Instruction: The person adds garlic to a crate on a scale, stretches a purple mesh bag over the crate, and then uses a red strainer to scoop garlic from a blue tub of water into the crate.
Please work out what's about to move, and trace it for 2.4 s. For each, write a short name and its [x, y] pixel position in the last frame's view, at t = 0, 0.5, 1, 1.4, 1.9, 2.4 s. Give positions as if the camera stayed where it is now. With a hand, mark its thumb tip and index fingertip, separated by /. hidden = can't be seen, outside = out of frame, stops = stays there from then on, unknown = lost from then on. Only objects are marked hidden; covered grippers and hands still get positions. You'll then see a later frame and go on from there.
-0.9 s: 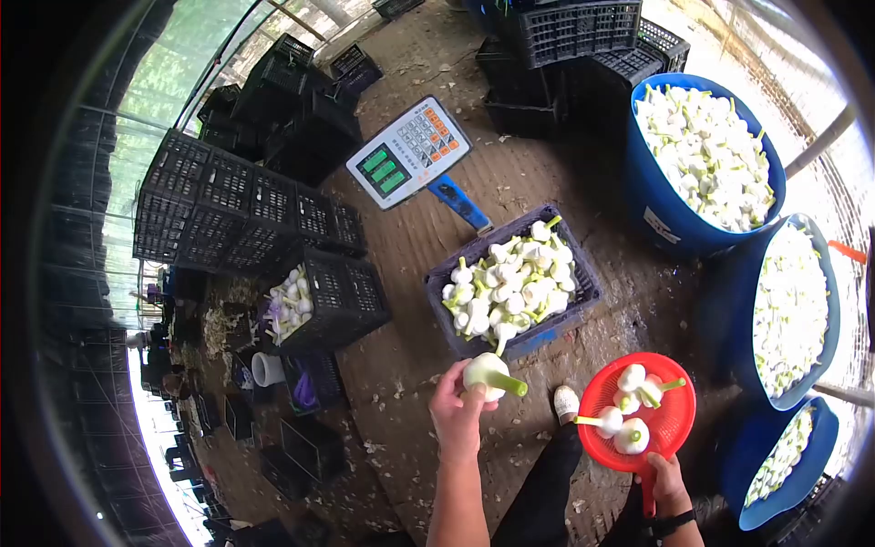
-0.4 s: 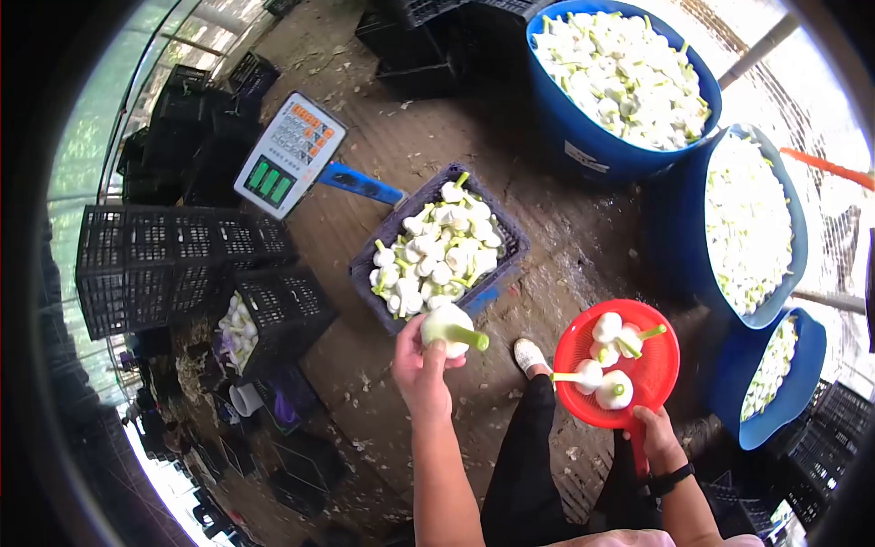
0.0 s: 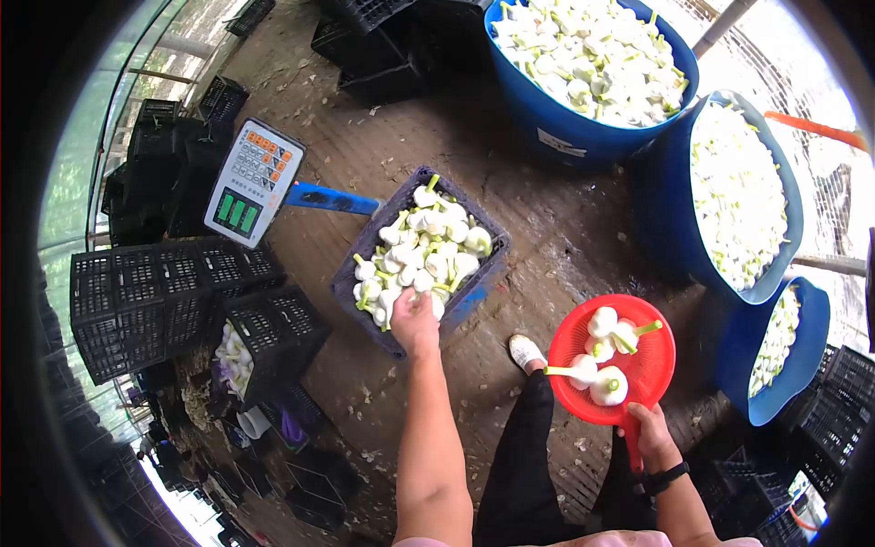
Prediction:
red plastic strainer: [611, 360] [585, 366] [608, 357] [736, 333] [797, 365] [749, 376]
garlic bulb with green stem: [428, 305] [458, 391] [611, 385] [699, 335] hidden hidden
left hand: [427, 292]/[415, 291] [450, 408]/[449, 397] [607, 422]/[614, 399] [621, 415]/[620, 405] [648, 417]/[645, 409] [511, 450]/[510, 448]
right hand: [631, 405]/[626, 393] [625, 399]/[616, 384] [633, 395]/[619, 379] [709, 382]/[702, 373] [783, 384]/[774, 375] [600, 353]/[596, 339]

